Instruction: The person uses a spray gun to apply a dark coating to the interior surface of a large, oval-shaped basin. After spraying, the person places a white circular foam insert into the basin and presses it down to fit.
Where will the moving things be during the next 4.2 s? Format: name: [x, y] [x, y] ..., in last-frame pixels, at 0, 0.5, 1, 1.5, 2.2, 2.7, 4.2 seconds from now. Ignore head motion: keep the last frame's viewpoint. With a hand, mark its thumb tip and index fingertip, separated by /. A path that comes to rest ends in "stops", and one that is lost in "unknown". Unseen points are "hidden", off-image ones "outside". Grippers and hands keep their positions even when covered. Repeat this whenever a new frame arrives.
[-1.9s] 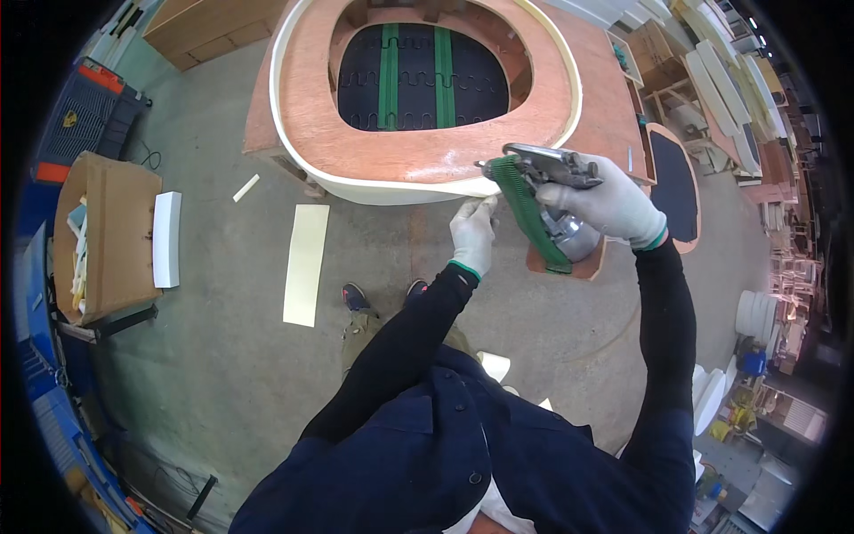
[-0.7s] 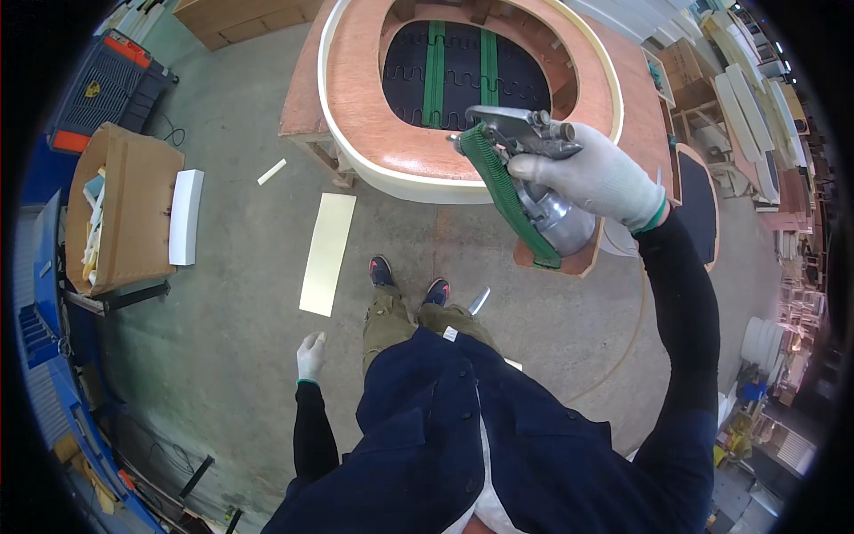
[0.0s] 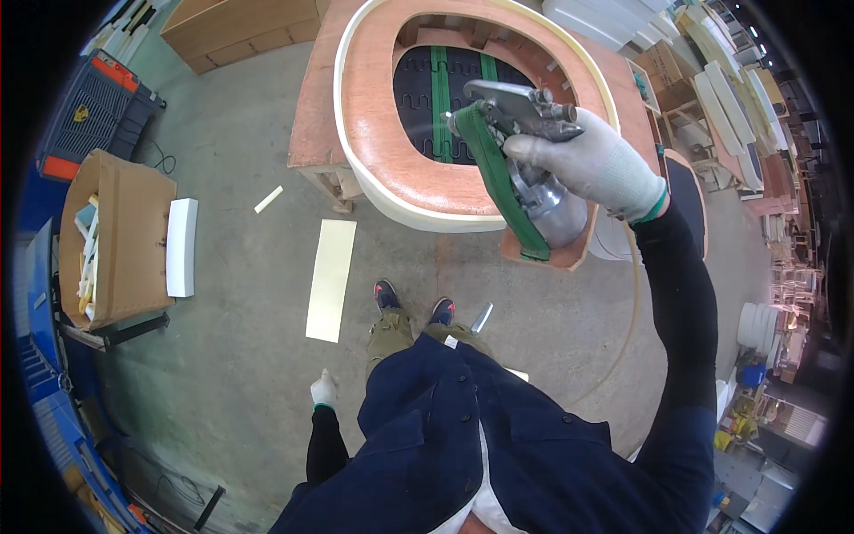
metal spray gun with green strap: [527, 168] [493, 90] [482, 46] [502, 27] [617, 89] [656, 170] [645, 141]
left hand: [327, 371]/[334, 382] [316, 358]/[321, 362] [310, 354]/[315, 363] [305, 348]/[308, 359] [298, 332]/[300, 332] [269, 323]/[281, 339] outside
right hand: [512, 149]/[510, 147] [468, 52]/[474, 62] [452, 4]/[464, 18] outside/[489, 1] [631, 51]/[629, 67] [677, 160]/[672, 165] [506, 7]/outside

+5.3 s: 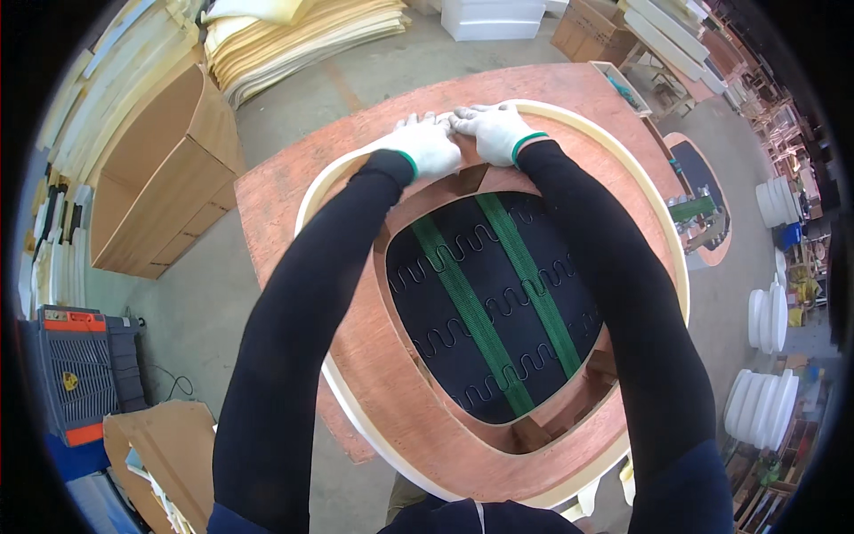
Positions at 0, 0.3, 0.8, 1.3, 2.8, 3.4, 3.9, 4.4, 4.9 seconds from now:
left hand: [444, 140]/[447, 120] [444, 144]/[421, 125] [415, 162]/[382, 133] [347, 179]/[343, 157] [355, 365]/[310, 344] [421, 422]/[362, 430] [440, 443]/[389, 452] [409, 492]/[371, 478] [420, 494]/[381, 475]
right hand: [482, 136]/[452, 121] [561, 160]/[517, 114] [706, 429]/[723, 378] [688, 457]/[710, 421] [689, 449]/[703, 419] unknown

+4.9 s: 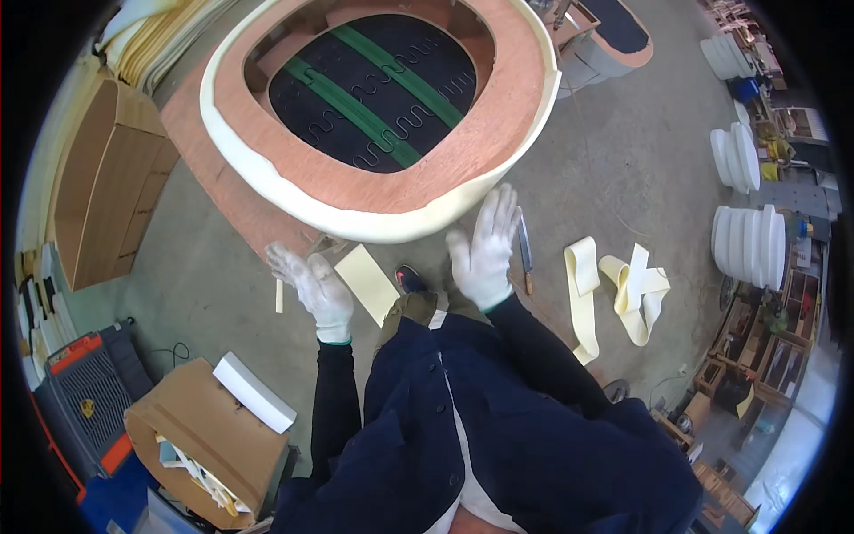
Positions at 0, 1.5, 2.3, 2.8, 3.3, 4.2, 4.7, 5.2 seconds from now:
left hand: [322, 258]/[280, 246] [313, 216]/[278, 217] [295, 234]/[267, 237] [297, 237]/[269, 241] [282, 268]/[262, 280] [298, 263]/[274, 279] [308, 256]/[280, 283] [309, 236]/[281, 264]
right hand: [438, 230]/[487, 188] [549, 97]/[560, 79] [524, 63]/[532, 44] [515, 17]/[512, 8] outside outside outside outside

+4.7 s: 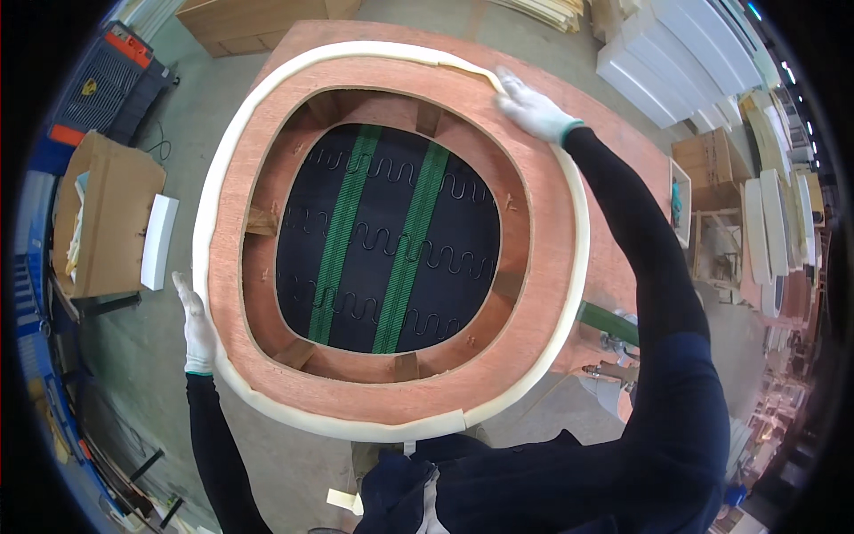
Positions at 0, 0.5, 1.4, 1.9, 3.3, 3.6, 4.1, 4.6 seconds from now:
metal spray gun with green strap: [610, 342] [610, 342] [610, 342] [610, 342] [610, 342] [610, 342] [628, 347] [649, 356]
right hand: [499, 98]/[504, 70] [476, 3]/[477, 8] [297, 38]/[298, 29] [219, 191]/[213, 176] [504, 485]/[530, 482] [568, 429]/[602, 422] [616, 356]/[614, 357] [635, 356]/[642, 355]

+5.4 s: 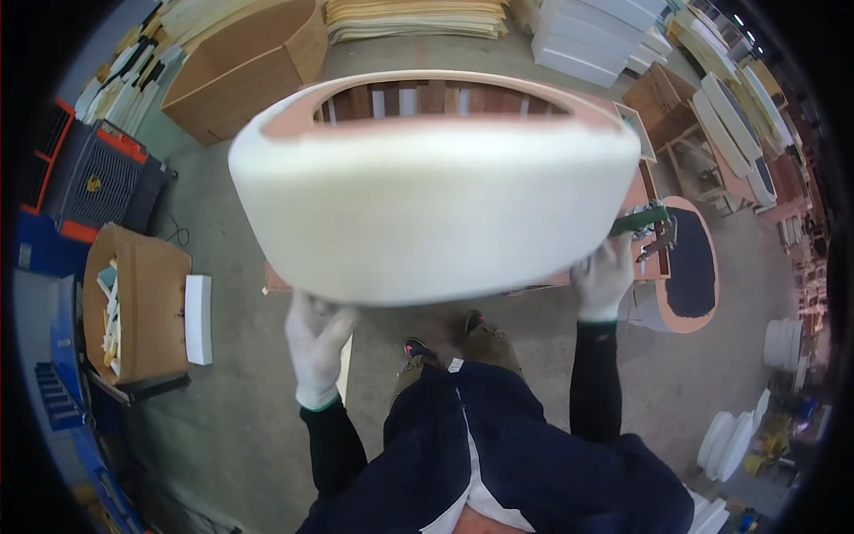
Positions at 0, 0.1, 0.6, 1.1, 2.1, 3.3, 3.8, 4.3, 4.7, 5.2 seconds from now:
metal spray gun with green strap: [646, 228] [646, 228] [646, 228] [646, 228] [646, 228] [646, 228] [646, 228] [646, 228] [636, 224] [689, 219]
oval wooden seat frame with white foam edging: [434, 187] [433, 131] [427, 20] [383, 26] [425, 185] [423, 204] stops
left hand: [350, 311]/[330, 267] [345, 265]/[271, 242] outside outside [235, 196]/[250, 216] [277, 229]/[281, 228] [277, 230]/[277, 228] [277, 229]/[276, 223] [352, 260]/[342, 252] [329, 294]/[324, 291]
right hand: [629, 242]/[593, 220] [643, 196]/[608, 173] [539, 90]/[518, 86] [496, 101]/[471, 97] [591, 98]/[607, 112] [560, 334]/[563, 332] [553, 331]/[555, 327] [630, 286]/[655, 293] [640, 234]/[645, 232] [695, 220]/[690, 218]

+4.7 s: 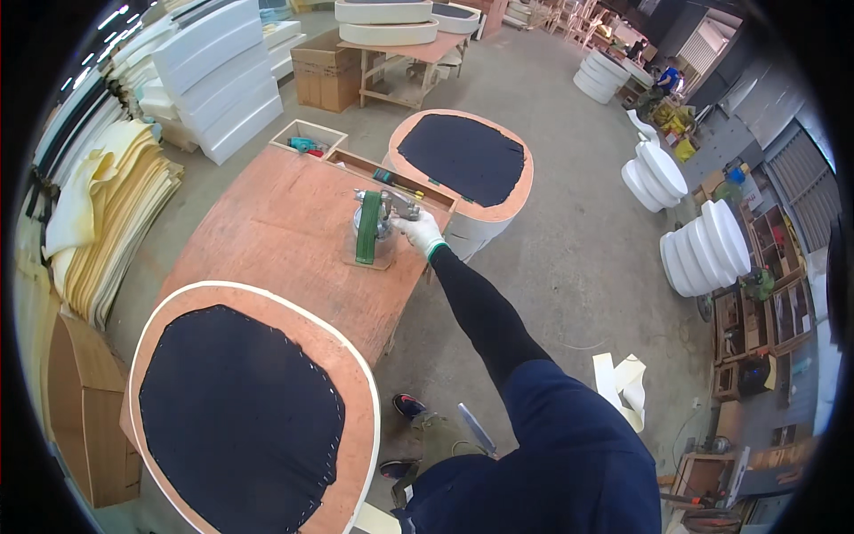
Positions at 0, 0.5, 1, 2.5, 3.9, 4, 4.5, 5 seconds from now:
metal spray gun with green strap: [378, 223] [356, 236] [216, 525] [140, 441] [142, 469] [143, 472] [159, 513] outside
left hand: [273, 510]/[264, 509] [296, 533]/[293, 532] outside outside outside outside outside outside
right hand: [391, 222]/[395, 210] [371, 214]/[368, 215] [202, 494]/[216, 479] [116, 410]/[129, 403] [118, 447]/[130, 438] [119, 450]/[131, 441] [135, 493]/[146, 483] [158, 529]/[167, 519]

